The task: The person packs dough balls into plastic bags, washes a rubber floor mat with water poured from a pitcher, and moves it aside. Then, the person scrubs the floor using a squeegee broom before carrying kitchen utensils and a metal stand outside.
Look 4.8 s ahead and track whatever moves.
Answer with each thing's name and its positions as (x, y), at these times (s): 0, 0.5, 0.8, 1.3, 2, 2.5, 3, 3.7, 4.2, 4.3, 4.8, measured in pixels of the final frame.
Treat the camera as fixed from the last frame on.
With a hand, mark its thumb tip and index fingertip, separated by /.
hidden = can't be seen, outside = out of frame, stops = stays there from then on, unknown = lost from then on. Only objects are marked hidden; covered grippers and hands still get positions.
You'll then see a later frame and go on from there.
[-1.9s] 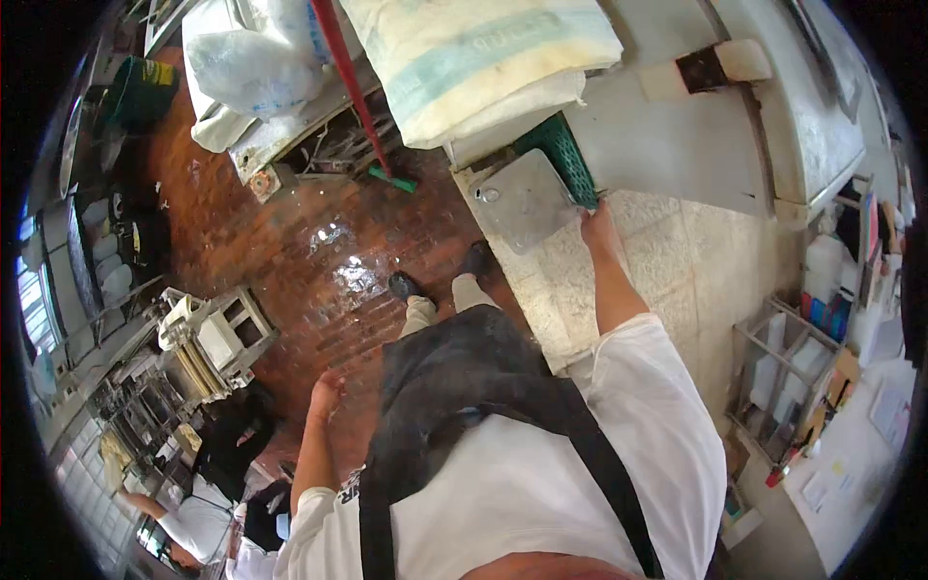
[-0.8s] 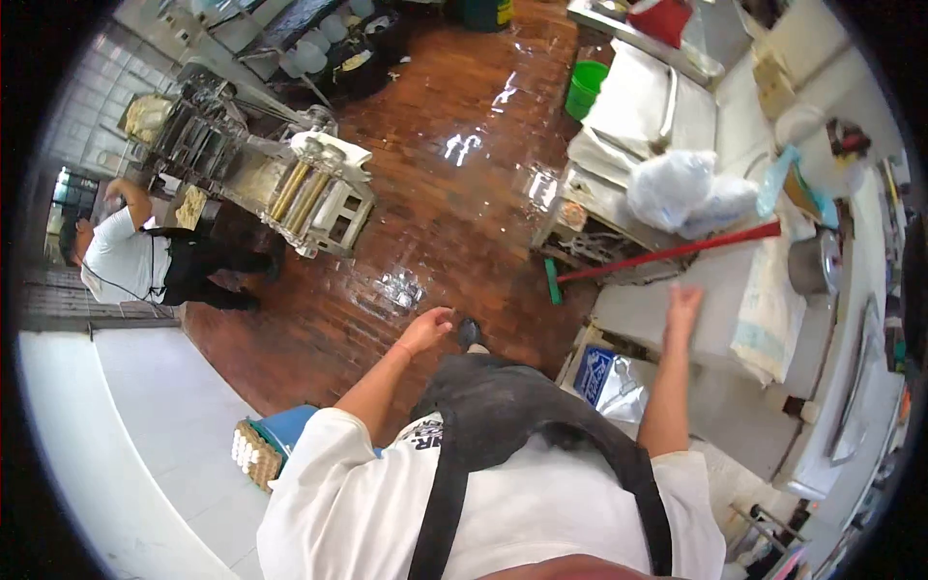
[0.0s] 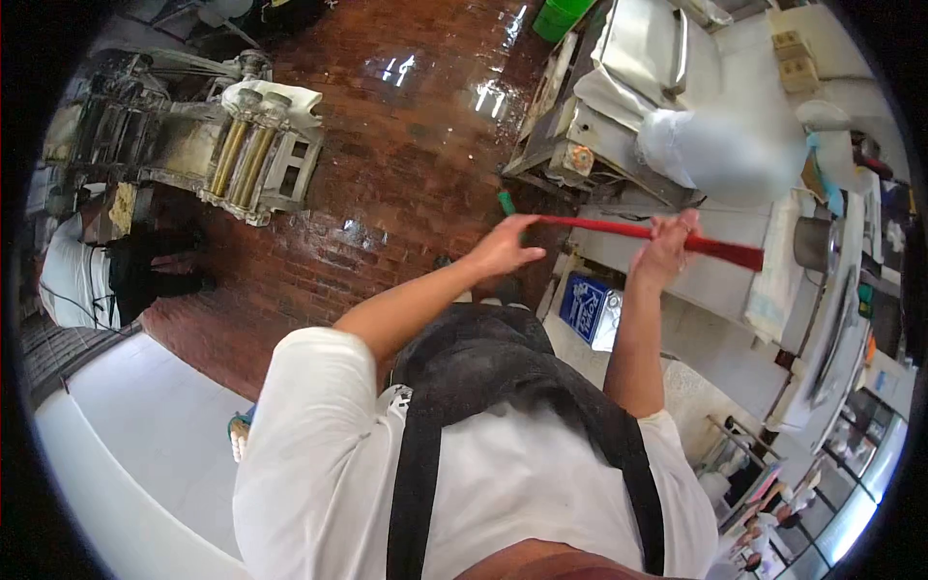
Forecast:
red-handled squeegee broom with green head: (609, 228) (571, 240) (552, 263) (501, 226) (489, 99) (432, 94) (493, 67) (353, 61) (349, 49) (334, 50) outside
left hand: (541, 250)/(535, 214) (604, 262)/(596, 255) (591, 305)/(590, 300) (534, 250)/(532, 250) (531, 110)/(526, 111) (440, 88)/(441, 89) (545, 77)/(533, 80) (371, 53)/(366, 57) (371, 40)/(372, 41) (338, 41)/(335, 44) outside
right hand: (692, 210)/(680, 225) (626, 289)/(639, 254) (652, 338)/(659, 351) (591, 298)/(603, 305) (566, 70)/(578, 69) (461, 64)/(470, 66) (605, 48)/(620, 56) (402, 32)/(409, 34) (402, 3)/(420, 8) (367, 11)/(383, 16) outside

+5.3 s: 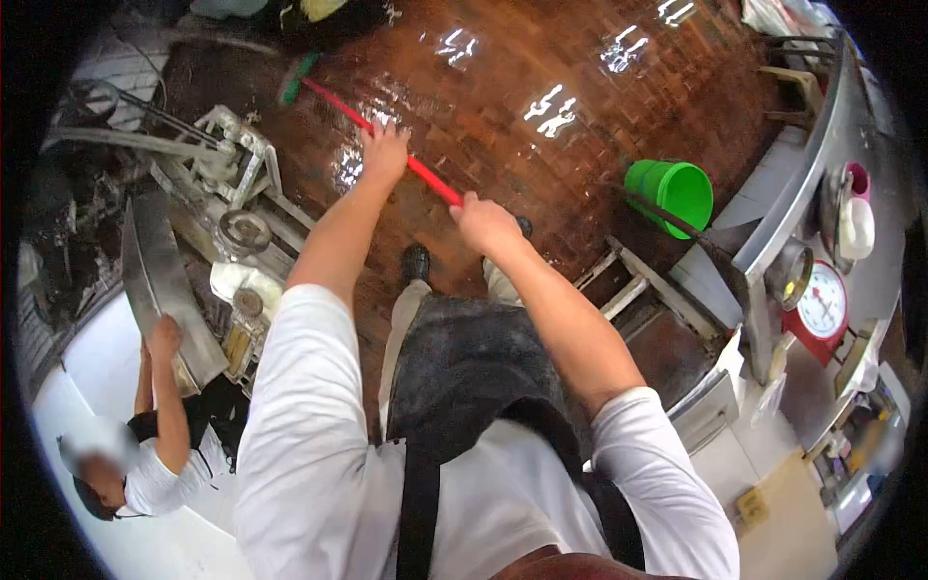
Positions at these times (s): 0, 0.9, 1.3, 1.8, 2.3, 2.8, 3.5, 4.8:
red-handled squeegee broom with green head: (389, 145) (468, 100) (354, 66) (360, 51) (491, 40) (567, 14) (655, 38) hidden
left hand: (412, 153)/(405, 146) (512, 134)/(510, 134) (385, 81)/(391, 80) (407, 66)/(406, 70) (536, 76)/(536, 81) (583, 59)/(575, 52) (675, 87)/(667, 86) outside
right hand: (464, 222)/(476, 223) (611, 188)/(619, 192) (457, 66)/(483, 73) (468, 57)/(498, 68) (639, 92)/(643, 106) (660, 101)/(659, 114) (752, 157)/(748, 168) unknown

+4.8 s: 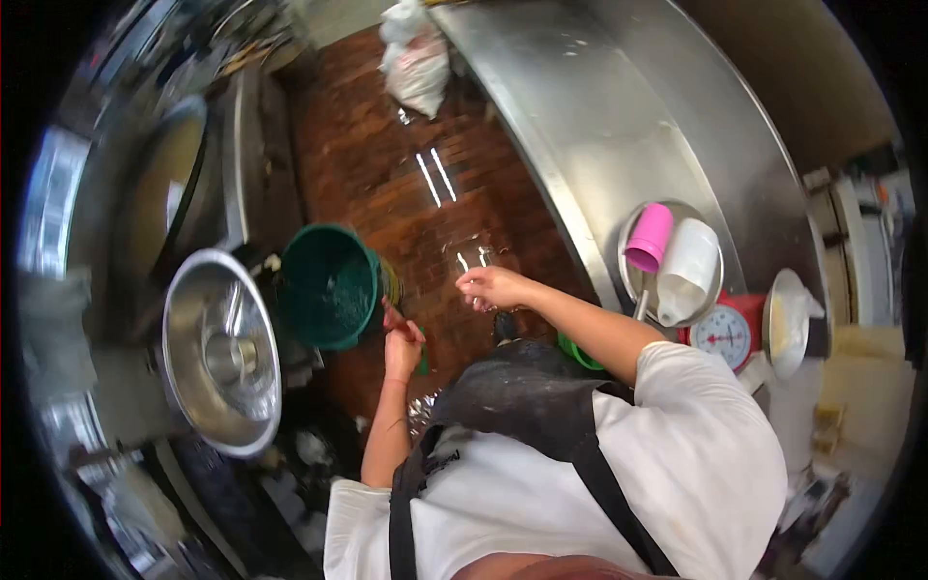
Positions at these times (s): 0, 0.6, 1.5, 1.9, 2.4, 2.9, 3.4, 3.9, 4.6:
red-handled squeegee broom with green head: (402, 328) (488, 255) (585, 510) (569, 576) outside outside outside outside outside
steel bowl with white scoop, pink cup and utensil: (671, 264) (671, 264) (676, 262) (677, 391) (682, 521) (685, 568) outside outside outside
left hand: (416, 333)/(414, 340) (510, 259)/(503, 262) (633, 273)/(636, 266) (614, 389)/(619, 383) (659, 508)/(661, 506) (688, 548)/(690, 548) outside outside outside
right hand: (462, 287)/(458, 290) (534, 286)/(559, 250) (604, 538)/(602, 530) outside outside outside outside outside outside

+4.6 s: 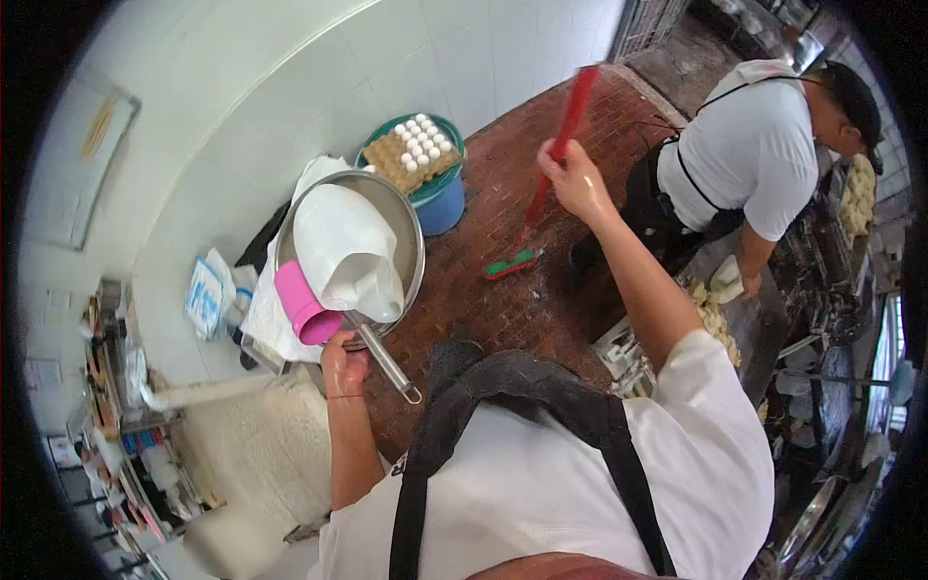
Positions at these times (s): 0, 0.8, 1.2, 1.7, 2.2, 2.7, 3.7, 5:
red-handled squeegee broom with green head: (550, 171) (477, 48) (436, 35) (417, 22) (444, 25) hidden hidden hidden
steel bowl with white scoop, pink cup and utensil: (349, 257) (436, 93) (483, 73) (510, 14) (553, 12) outside (685, 24) (698, 19)
metal frame stand: hidden (702, 163) (702, 163) (702, 163) (702, 163) (702, 163) (702, 163) (699, 95)
left hand: (349, 333)/(346, 324) (396, 137)/(399, 136) (461, 107)/(460, 106) (485, 53)/(488, 50) (520, 36)/(521, 39) (564, 12)/(566, 14) (661, 19)/(663, 23) (674, 17)/(674, 17)
right hand: (543, 156)/(547, 153) (460, 26)/(467, 29) (415, 16)/(418, 16) (410, 7)/(412, 3) outside (657, 1)/(657, 3) (717, 110)/(717, 117) (714, 65)/(712, 70)

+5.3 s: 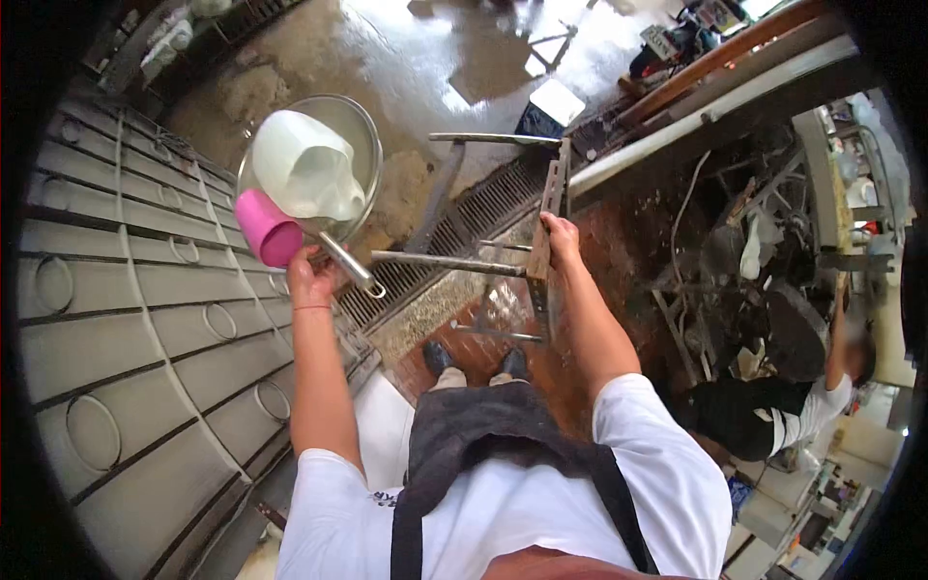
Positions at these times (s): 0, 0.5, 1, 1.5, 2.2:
steel bowl with white scoop, pink cup and utensil: (307, 177) (226, 95) (268, 95) (314, 31) outside
metal frame stand: (496, 232) (437, 55) outside outside outside
left hand: (313, 247)/(314, 243) (225, 163)/(225, 159) (271, 141)/(272, 140) (313, 53)/(316, 54) outside
right hand: (543, 213)/(541, 218) (478, 20)/(475, 20) outside outside outside

